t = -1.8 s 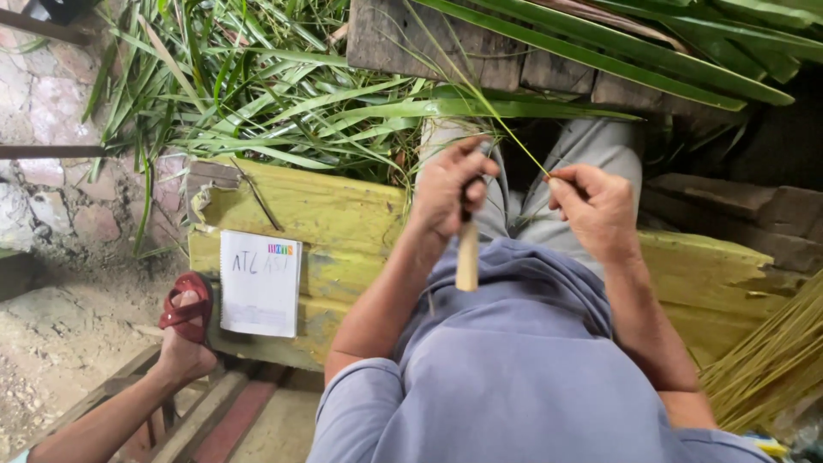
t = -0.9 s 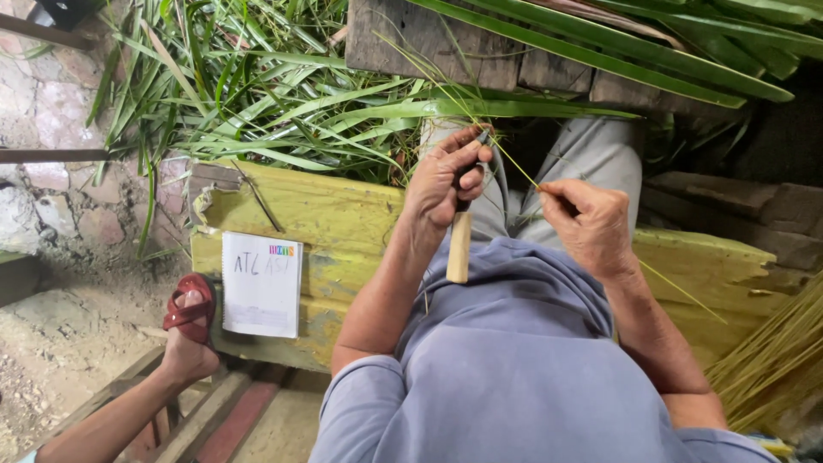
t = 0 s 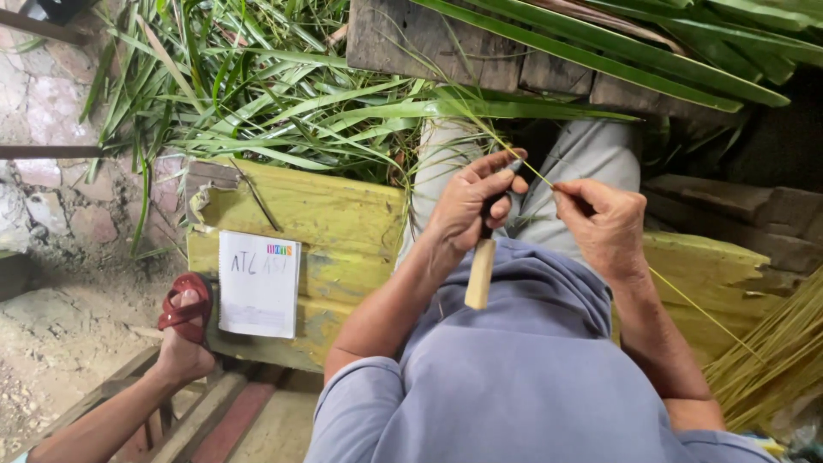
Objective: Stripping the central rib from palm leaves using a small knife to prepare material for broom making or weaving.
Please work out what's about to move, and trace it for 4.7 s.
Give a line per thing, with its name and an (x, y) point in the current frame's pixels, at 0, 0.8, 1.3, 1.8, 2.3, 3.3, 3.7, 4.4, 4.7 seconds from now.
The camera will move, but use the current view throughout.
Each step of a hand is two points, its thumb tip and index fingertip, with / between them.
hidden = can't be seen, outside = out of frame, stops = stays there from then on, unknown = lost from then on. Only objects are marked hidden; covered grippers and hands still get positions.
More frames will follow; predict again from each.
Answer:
small wooden-handled knife: (486, 233) (395, 173) (491, 236) (358, 161) (418, 185) (463, 208) (453, 206) (420, 190) (461, 223)
thin yellow-green palm rib: (579, 210) (582, 211) (567, 196) (646, 179) (581, 183) (669, 157) (638, 171) (572, 220) (561, 218)
left hand: (508, 171)/(511, 154) (381, 104)/(378, 81) (515, 175)/(523, 154) (313, 100)/(310, 84) (424, 124)/(413, 114) (482, 157)/(487, 128) (467, 153)/(468, 126) (422, 133)/(428, 125) (483, 171)/(491, 156)
right hand: (554, 195)/(553, 190) (590, 224)/(586, 211) (573, 204)/(568, 199) (671, 202)/(667, 189) (585, 193)/(574, 188) (669, 161)/(678, 158) (622, 171)/(625, 169) (527, 196)/(518, 193) (530, 197)/(521, 191)

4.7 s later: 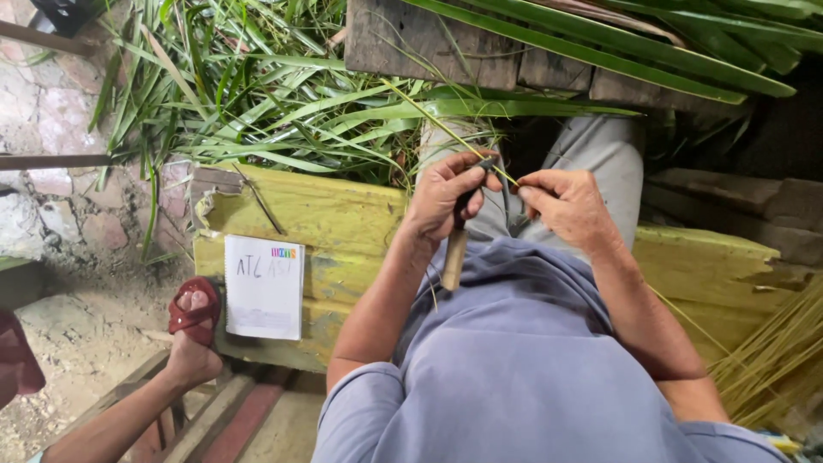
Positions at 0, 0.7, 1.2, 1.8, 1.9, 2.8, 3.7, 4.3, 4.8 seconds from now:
small wooden-handled knife: (459, 223) (405, 184) (420, 195) (451, 208) (431, 195) (407, 180) (484, 236) (410, 183) (353, 164)
thin yellow-green palm rib: (559, 215) (575, 239) (574, 221) (569, 226) (577, 230) (578, 225) (563, 207) (583, 229) (599, 203)
left hand: (479, 169)/(487, 155) (407, 127)/(411, 111) (427, 133)/(425, 115) (467, 148)/(469, 133) (440, 133)/(440, 118) (402, 118)/(399, 103) (507, 182)/(508, 164) (401, 120)/(402, 110) (330, 103)/(328, 88)
right hand: (528, 194)/(519, 188) (544, 222)/(538, 218) (556, 201)/(547, 197) (550, 211)/(543, 207) (554, 218)/(546, 212) (568, 218)/(561, 211) (554, 199)/(550, 193) (590, 240)/(580, 228) (614, 215)/(605, 211)

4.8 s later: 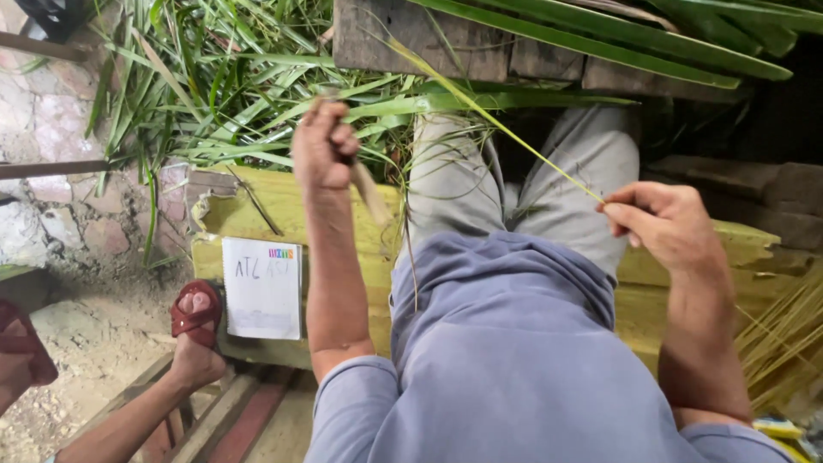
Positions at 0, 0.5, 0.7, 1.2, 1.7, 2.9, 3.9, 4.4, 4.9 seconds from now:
small wooden-handled knife: (352, 162) (492, 226) (431, 183) (379, 187) (364, 209) (331, 139) (452, 145) (459, 140) (461, 146)
thin yellow-green palm rib: (598, 199) (554, 185) (579, 207) (615, 192) (524, 38) outside hidden hidden hidden
left hand: (329, 102)/(327, 88) (518, 170)/(518, 155) (432, 118)/(437, 104) (392, 126)/(398, 112) (384, 182)/(392, 166) (312, 82)/(304, 64) (454, 91)/(463, 75) (467, 90)/(475, 74) (466, 88)/(479, 77)
right hand: (613, 211)/(604, 207) (566, 194)/(563, 191) (590, 216)/(582, 213) (628, 198)/(619, 186) (583, 54)/outside outside outside unknown

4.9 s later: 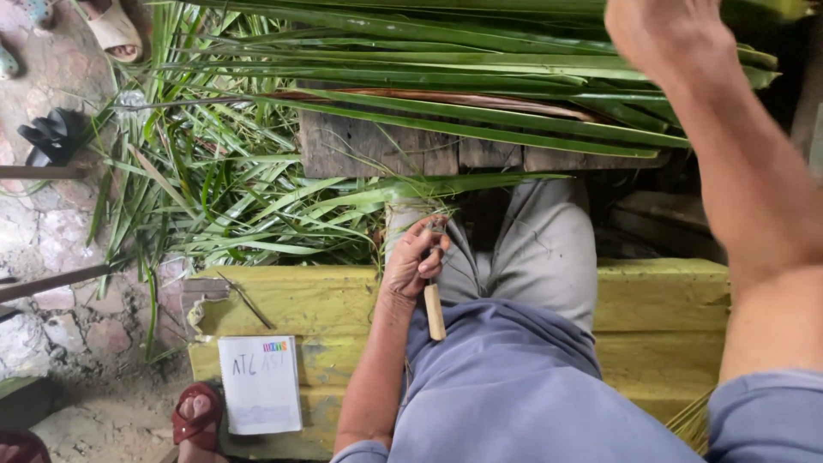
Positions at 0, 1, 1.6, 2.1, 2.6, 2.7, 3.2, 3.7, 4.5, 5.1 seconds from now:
small wooden-handled knife: (430, 282) (410, 278) (402, 283) (449, 291) (448, 292) (447, 291) (446, 287) (407, 272) (452, 289) (417, 275)
long green palm leaflet: hidden (433, 219) (372, 179) (375, 181) (377, 189) (376, 190) (389, 201) (398, 214) (453, 239) (465, 247)
left hand: (427, 231)/(439, 218) (398, 228)/(398, 227) (383, 237)/(388, 231) (450, 241)/(455, 229) (450, 241)/(456, 232) (450, 241)/(456, 232) (455, 241)/(454, 235) (409, 227)/(402, 222) (459, 244)/(451, 232) (416, 229)/(408, 218)

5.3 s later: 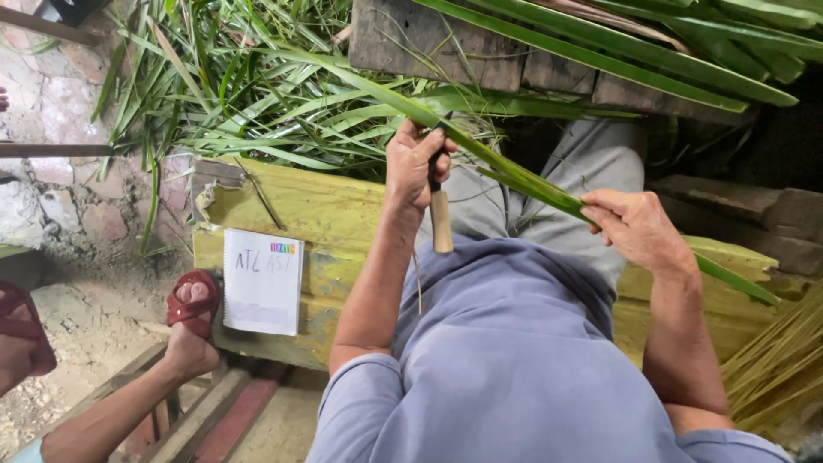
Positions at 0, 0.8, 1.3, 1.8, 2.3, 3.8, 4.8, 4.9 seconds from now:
small wooden-handled knife: (436, 186) (314, 160) (347, 162) (454, 193) (363, 155) (441, 182) (403, 151) (422, 140)
long green palm leaflet: (521, 176) (536, 127) (547, 115) (490, 139) (475, 135) (478, 100) (459, 105) (459, 103)
left hand: (439, 134)/(434, 121) (267, 136)/(267, 135) (313, 111)/(299, 102) (461, 136)/(459, 103) (331, 93)/(336, 86) (449, 138)/(451, 134) (448, 130)/(438, 119) (450, 144)/(440, 120)
right hand: (589, 216)/(580, 207) (663, 185)/(653, 187) (611, 172)/(607, 156) (550, 169)/(547, 156) (575, 184)/(572, 177) (533, 165)/(527, 159) (539, 176)/(534, 156) (539, 177)/(533, 156)

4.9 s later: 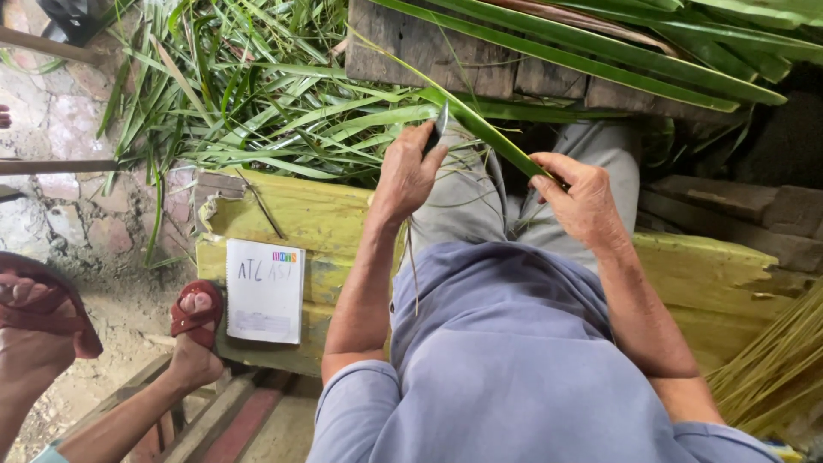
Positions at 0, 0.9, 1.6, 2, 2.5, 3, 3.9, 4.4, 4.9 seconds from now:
small wooden-handled knife: (420, 145) (460, 193) (454, 178) (466, 202) (464, 216) (468, 237) (446, 200) (440, 202) (436, 205)
long green palm leaflet: (457, 109) (443, 109) (440, 114) (435, 106) (438, 121) (436, 98) (440, 77) (406, 108) (400, 122)
left hand: (449, 149)/(438, 126) (465, 146)/(466, 146) (458, 125)/(462, 138) (480, 151)/(484, 160) (486, 169)/(491, 180) (490, 195)/(492, 207) (471, 168)/(452, 147) (449, 165)/(439, 163) (452, 174)/(440, 168)
right hand: (537, 180)/(531, 160) (517, 172)/(518, 168) (525, 182)/(527, 169) (511, 181)/(512, 178) (495, 108)/(464, 142) (435, 103)/(413, 116) (441, 104)/(445, 113) (420, 123)/(421, 125) (428, 123)/(419, 130)

